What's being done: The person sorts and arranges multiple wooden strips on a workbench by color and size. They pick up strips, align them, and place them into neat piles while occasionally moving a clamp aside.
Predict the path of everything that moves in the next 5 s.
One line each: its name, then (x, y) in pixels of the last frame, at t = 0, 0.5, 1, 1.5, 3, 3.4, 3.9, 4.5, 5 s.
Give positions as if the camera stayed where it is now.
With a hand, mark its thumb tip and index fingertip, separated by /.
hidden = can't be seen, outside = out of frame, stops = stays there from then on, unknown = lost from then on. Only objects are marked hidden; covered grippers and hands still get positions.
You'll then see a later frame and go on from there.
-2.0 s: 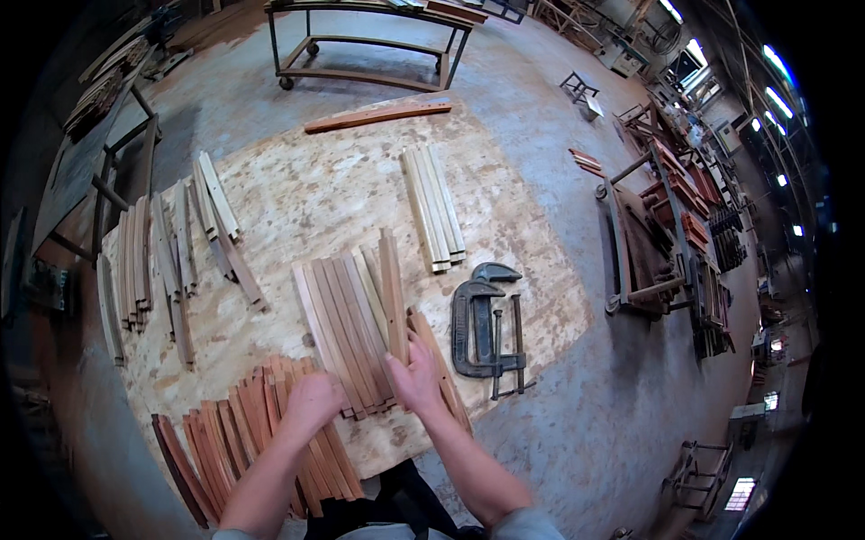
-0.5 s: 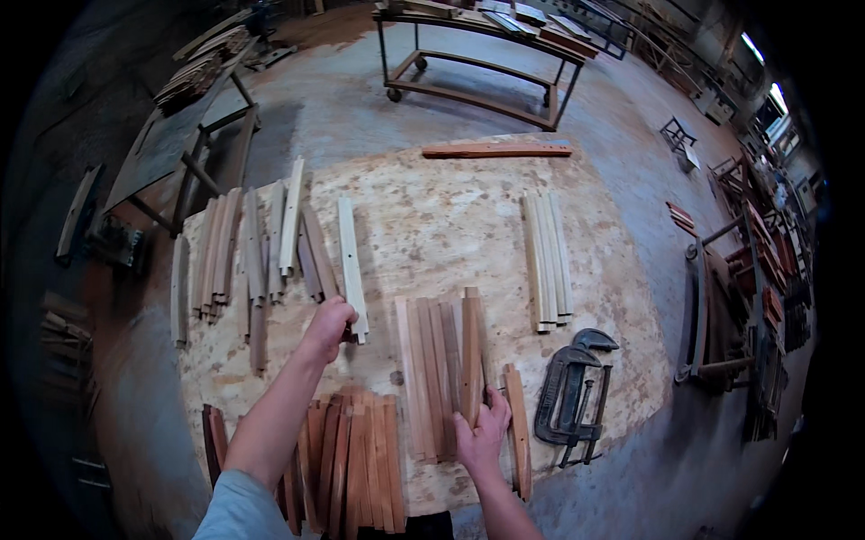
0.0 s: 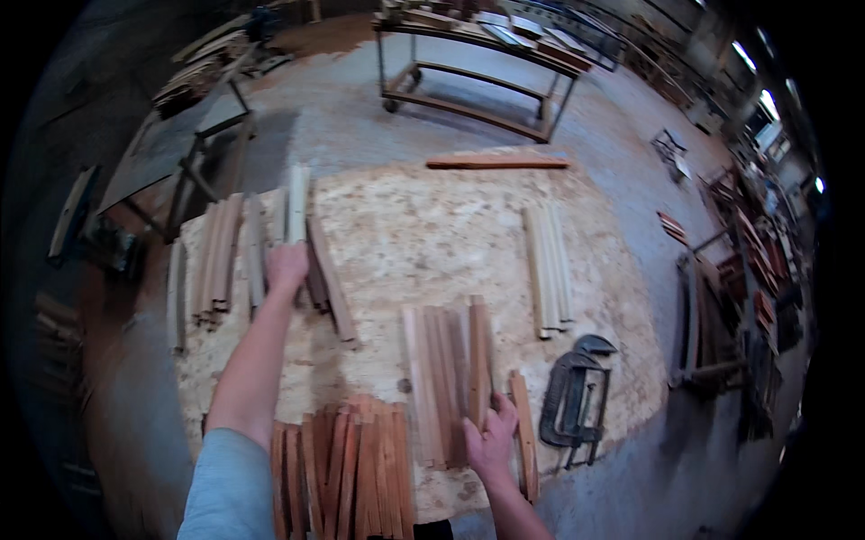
brown wooden strip with hole: (478, 362) (466, 359) (491, 368) (562, 435) (545, 411) (508, 376) (498, 362) (498, 372) (500, 375)
pale wooden strip: (299, 209) (296, 213) (478, 243) (526, 268) stops
pale wooden strip: (292, 213) (287, 216) (474, 244) (518, 267) stops
left hand: (292, 242)/(287, 257) (303, 246)/(296, 254) (462, 273)/(457, 288) (531, 305)/(501, 296) (432, 488)/(414, 456) (428, 499)/(415, 471) (391, 485)/(379, 459) (372, 470)/(366, 446) (410, 490)/(406, 467)
right hand: (460, 423)/(473, 413) (456, 422)/(471, 409) (474, 432)/(485, 412) (525, 487)/(527, 478) (529, 465)/(539, 457) (508, 426)/(515, 424) (505, 406)/(515, 403) (504, 424)/(512, 414) (503, 454)/(494, 455)

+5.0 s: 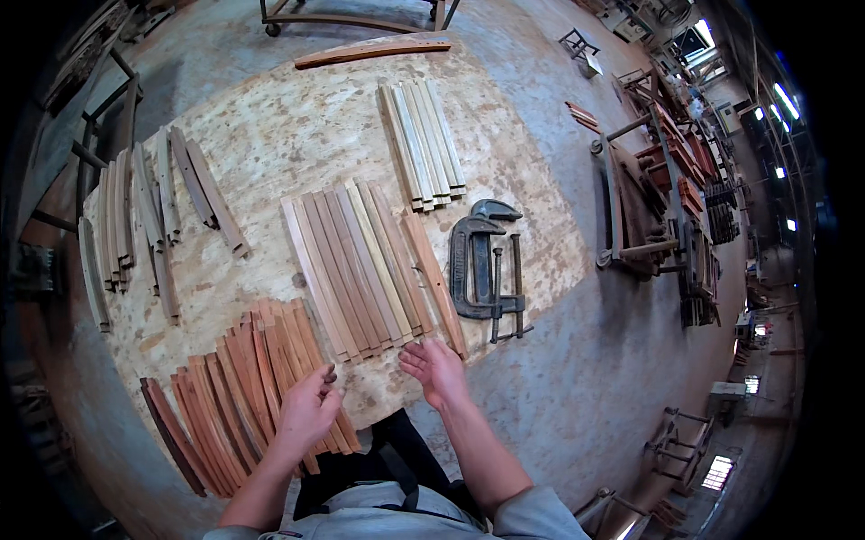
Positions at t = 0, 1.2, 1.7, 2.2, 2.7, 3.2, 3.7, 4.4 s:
brown wooden strip with hole: (401, 259) (401, 259) (401, 259) (401, 259) (391, 251) (403, 234) (403, 234) hidden
yellowish wooden strip: (380, 259) (484, 144) (451, 136) stops
left hand: (337, 391)/(328, 368) (386, 322)/(344, 282) (386, 325)/(345, 285) (388, 322)/(347, 281) (349, 295)/(313, 272) (273, 260)/(248, 239) (170, 233)/(157, 239) (186, 219)/(172, 215)
right hand: (425, 339)/(418, 341) (487, 195)/(498, 191) (461, 179)/(475, 176) (398, 307)/(411, 274) (400, 304)/(410, 271) (369, 296)/(383, 257) stops

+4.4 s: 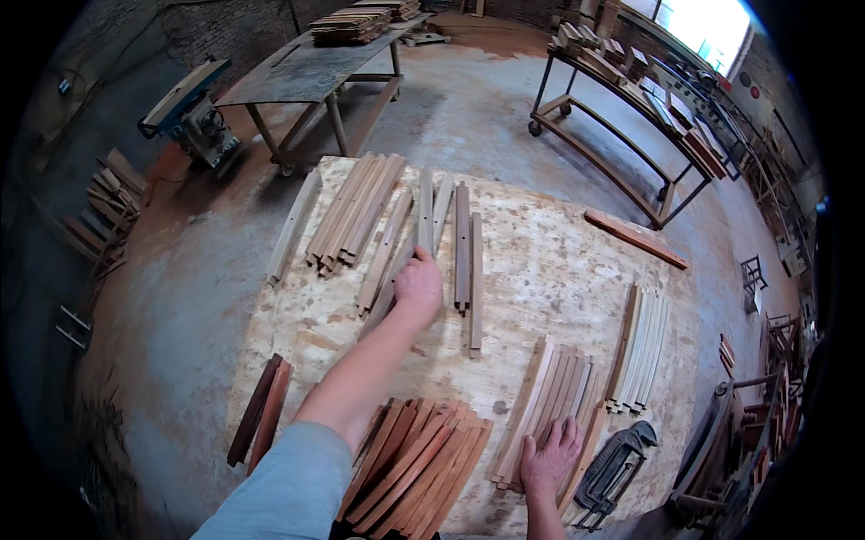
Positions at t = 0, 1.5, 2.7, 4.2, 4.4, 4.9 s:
bundle of grey wooden strips: (430, 223) (487, 399) (330, 307) (510, 493) stops
left hand: (426, 271)/(413, 254) (426, 442)/(433, 429) (297, 361)/(328, 363) (474, 525)/(482, 511) stops
right hand: (528, 443)/(559, 423) (489, 401)/(473, 400) (480, 443)/(482, 435) (525, 491)/(514, 485) (525, 492)/(515, 483) (503, 497)/(500, 484)

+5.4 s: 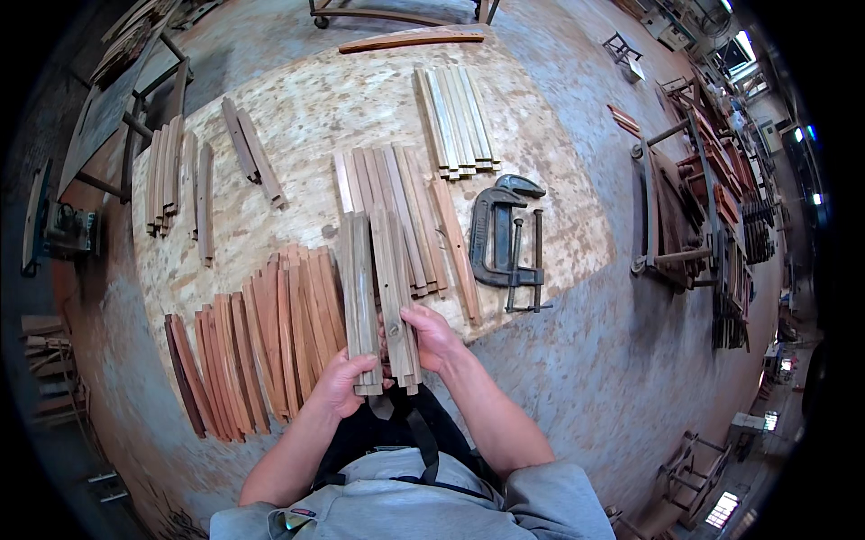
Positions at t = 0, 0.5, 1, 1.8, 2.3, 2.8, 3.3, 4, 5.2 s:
bundle of grey wooden strips: (376, 301) (377, 302) (377, 301) (379, 302) (373, 320) (381, 331) (437, 285) (519, 249) (484, 250)
left hand: (375, 357)/(381, 340) (387, 360)/(387, 345) (386, 361)/(388, 346) (368, 375)/(371, 357) (343, 384)/(368, 382) (371, 399)/(370, 378) (402, 351)/(397, 338) (514, 326)/(494, 309) (492, 319)/(484, 305)
right hand: (402, 306)/(387, 310) (386, 309)/(385, 306) (392, 295)/(379, 298) (427, 303)/(400, 307) (419, 325)/(397, 321) (383, 350)/(373, 334) (439, 299)/(411, 292) (524, 266)/(503, 259) (512, 244)/(463, 257)

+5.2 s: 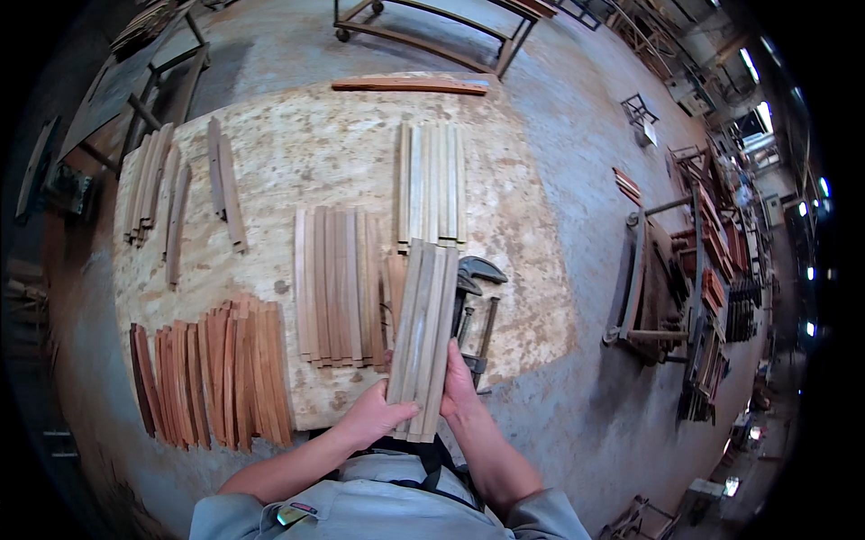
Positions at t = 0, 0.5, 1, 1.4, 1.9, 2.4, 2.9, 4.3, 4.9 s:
bundle of grey wooden strips: (423, 339) (423, 340) (452, 293) (416, 254) (275, 142) (265, 148) stops
dark brown wooden strip: (216, 167) (216, 167) (216, 167) (216, 167) (216, 167) (216, 167) (218, 163) (186, 218) (186, 225)
left hand: (416, 406)/(416, 388) (420, 407)/(423, 392) (437, 388)/(400, 332) (408, 353)/(369, 297) (291, 192)/(261, 172) (268, 169)/(246, 157) (228, 199)/(225, 203) (194, 275)/(178, 262) (172, 241)/(168, 243)
right hand: (455, 336)/(406, 336) (448, 344)/(402, 339) (452, 318)/(443, 303) (429, 286)/(410, 271) (477, 306)/(474, 296) (478, 309)/(475, 305) (471, 304)/(466, 309) (493, 299)/(487, 307) (447, 311)/(441, 318)

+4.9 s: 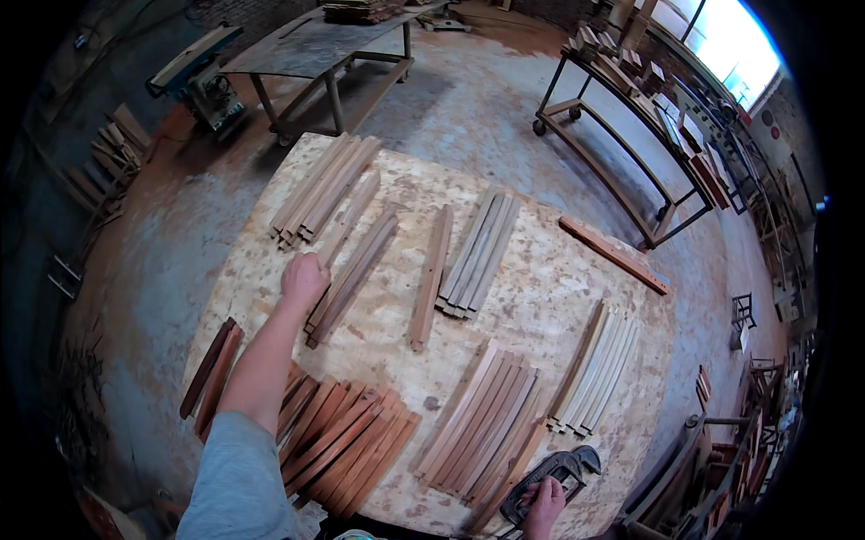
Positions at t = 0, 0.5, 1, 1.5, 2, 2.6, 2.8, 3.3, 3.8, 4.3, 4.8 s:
tan wooden strip: (346, 227) (383, 260) (420, 267) (420, 260) (418, 264) (406, 277) stops
bunch of tan wooden strips: (316, 186) (316, 186) (316, 186) (316, 186) (316, 186) (324, 183) (320, 184) (349, 227) (376, 267) (387, 273) (381, 280)
left hand: (323, 267)/(316, 264) (366, 301)/(374, 300) (411, 318)/(397, 311) (418, 328)/(400, 303) (397, 320)/(386, 287) (301, 235)/(288, 213) (298, 229)/(292, 214) (320, 280)/(332, 274) (350, 326)/(353, 310) (360, 335)/(344, 319) (333, 262)/(321, 256)
right hand: (547, 480)/(538, 481) (547, 472)/(539, 471) (497, 450)/(512, 433) (454, 426)/(480, 402) (455, 427)/(481, 404) unknown

